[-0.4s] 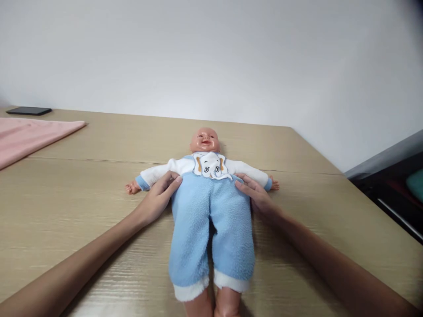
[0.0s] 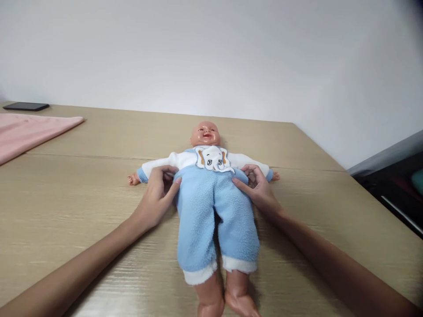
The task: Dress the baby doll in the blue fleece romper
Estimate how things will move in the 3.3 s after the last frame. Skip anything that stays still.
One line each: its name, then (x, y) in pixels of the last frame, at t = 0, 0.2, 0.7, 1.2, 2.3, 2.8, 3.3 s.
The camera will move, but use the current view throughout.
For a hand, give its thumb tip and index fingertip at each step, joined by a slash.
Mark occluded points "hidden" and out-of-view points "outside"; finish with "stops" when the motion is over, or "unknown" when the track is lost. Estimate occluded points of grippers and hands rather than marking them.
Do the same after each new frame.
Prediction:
baby doll in blue fleece romper: (213, 194) (213, 194) (213, 196) (213, 198) (213, 201) (207, 200) (189, 196)
left hand: (180, 179)/(175, 172) (203, 275)/(189, 216) unknown
right hand: (234, 179)/(242, 172) (239, 175)/(236, 173) (236, 177)/(234, 178) (237, 181)/(242, 174) (259, 185)/(254, 164) (241, 189)/(234, 181) (212, 181)/(208, 171)

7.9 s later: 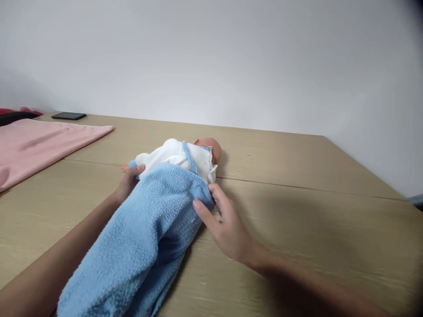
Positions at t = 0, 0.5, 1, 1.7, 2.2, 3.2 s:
baby doll in blue fleece romper: (161, 210) (161, 209) (161, 210) (167, 211) (206, 229) (229, 245)
left hand: (147, 167)/(146, 161) (146, 165)/(145, 161) (147, 165)/(145, 164) (148, 158)/(162, 152) (217, 184)/(207, 164) (191, 193)/(187, 192)
right hand: (194, 202)/(196, 199) (205, 205)/(209, 202) (203, 202)/(204, 205) (215, 209)/(228, 183) (265, 186)/(225, 184) unknown

